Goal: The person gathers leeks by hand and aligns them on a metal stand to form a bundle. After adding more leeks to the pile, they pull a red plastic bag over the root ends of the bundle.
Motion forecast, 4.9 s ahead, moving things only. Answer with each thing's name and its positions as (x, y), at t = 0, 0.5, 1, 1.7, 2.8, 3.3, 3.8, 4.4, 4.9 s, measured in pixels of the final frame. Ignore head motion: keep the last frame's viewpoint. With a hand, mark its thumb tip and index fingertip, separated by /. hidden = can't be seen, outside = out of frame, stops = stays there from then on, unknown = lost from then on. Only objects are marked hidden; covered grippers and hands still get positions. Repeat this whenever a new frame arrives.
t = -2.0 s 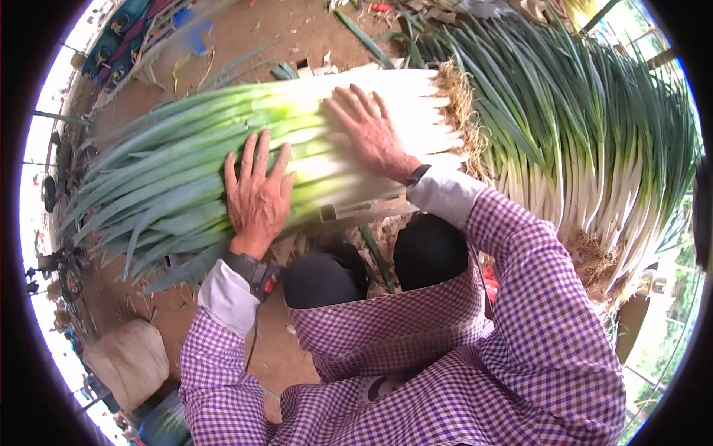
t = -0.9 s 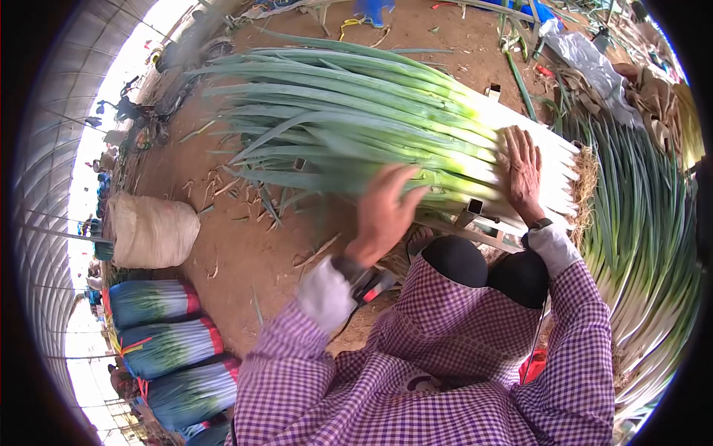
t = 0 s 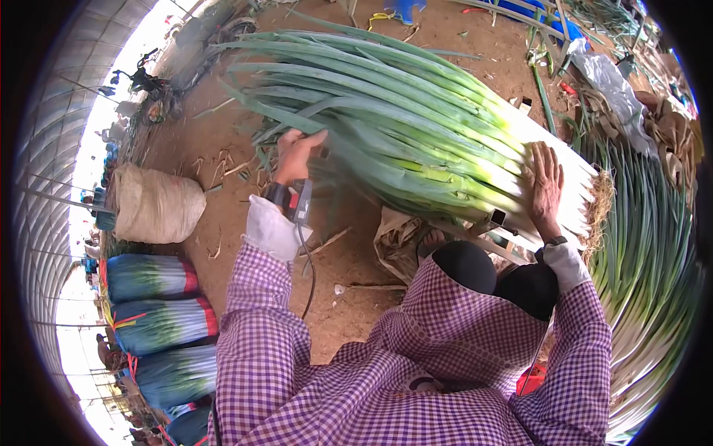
small metal stand with flat plate: (510, 244) (510, 244) (510, 244) (510, 244) (510, 244) (510, 244) (510, 244) (528, 260) (523, 257)
left hand: (325, 133)/(322, 125) (326, 146)/(321, 136) (324, 168)/(324, 171) (498, 150)/(498, 113) (494, 148)/(501, 116) (492, 148)/(502, 116) (490, 144)/(502, 115) (487, 142)/(501, 116) (484, 143)/(500, 116)
right hand: (523, 167)/(535, 144) (523, 167)/(535, 143) (523, 167)/(535, 144) (524, 168)/(537, 144) (560, 189)/(577, 172) (562, 191)/(579, 177) (578, 197)/(588, 188) (546, 257)/(542, 257) (541, 256)/(543, 252)

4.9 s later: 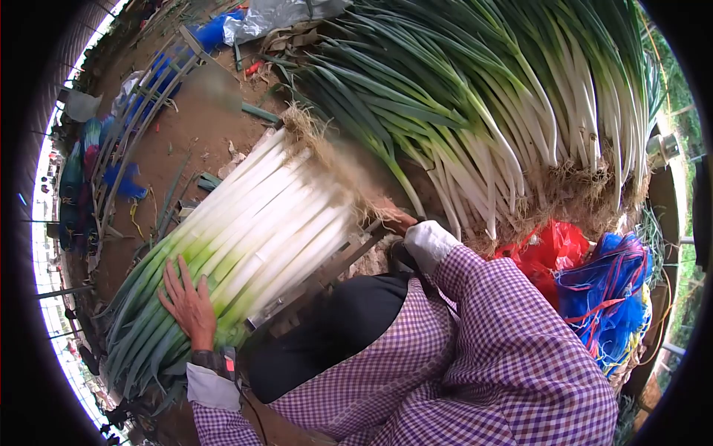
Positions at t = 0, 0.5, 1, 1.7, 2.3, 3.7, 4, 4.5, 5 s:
small metal stand with flat plate: (351, 248) (392, 236) (401, 106) (370, 49) (380, 63) stops
red plastic bag: (546, 251) (546, 251) (546, 251) (546, 251) (547, 260) (607, 259) (545, 401) (447, 406) (445, 404)
left hand: (198, 280)/(177, 257) (201, 287)/(179, 261) (202, 287)/(177, 261) (202, 286)/(178, 262) (196, 279)/(179, 257) (265, 309)/(240, 266) (290, 390)/(300, 329) (369, 370)/(347, 347) (379, 363)/(375, 363)
right hand: (368, 214)/(371, 203) (376, 211)/(373, 214) (456, 121)/(448, 108) (386, 74)/(397, 48) (500, 292)/(500, 287) (572, 283)/(618, 265) outside outside outside

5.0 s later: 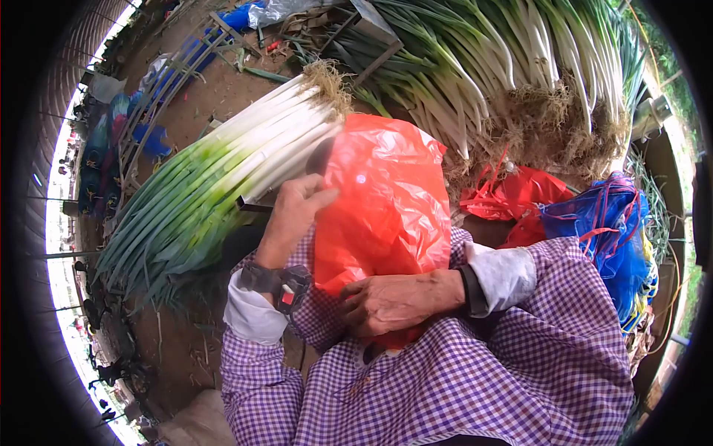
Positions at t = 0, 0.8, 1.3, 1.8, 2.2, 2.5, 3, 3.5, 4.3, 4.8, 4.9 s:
red plastic bag: (382, 212) (347, 184) (335, 219) (332, 153) (255, 90) (219, 89) (219, 141) (285, 185) (300, 127) (296, 109) (292, 91)
left hand: (333, 191)/(332, 197) (306, 171)/(306, 162) (330, 161)/(322, 160) (287, 158)/(290, 164) (247, 159)/(201, 151) (231, 138)/(160, 90) (234, 128)/(226, 94) (227, 125)/(230, 108) (218, 159)/(218, 156) (206, 127)/(207, 128) (201, 107)/(203, 109)
right hand: (372, 337)/(370, 326) (410, 257)/(397, 238) (324, 203)/(328, 181) (379, 87)/(376, 92) (316, 55)/(307, 54) (283, 100)/(274, 102) (269, 115)/(263, 116) (305, 144)/(286, 92) (421, 42)/(430, 47) (404, 53)/(408, 51) (402, 38)/(404, 37)

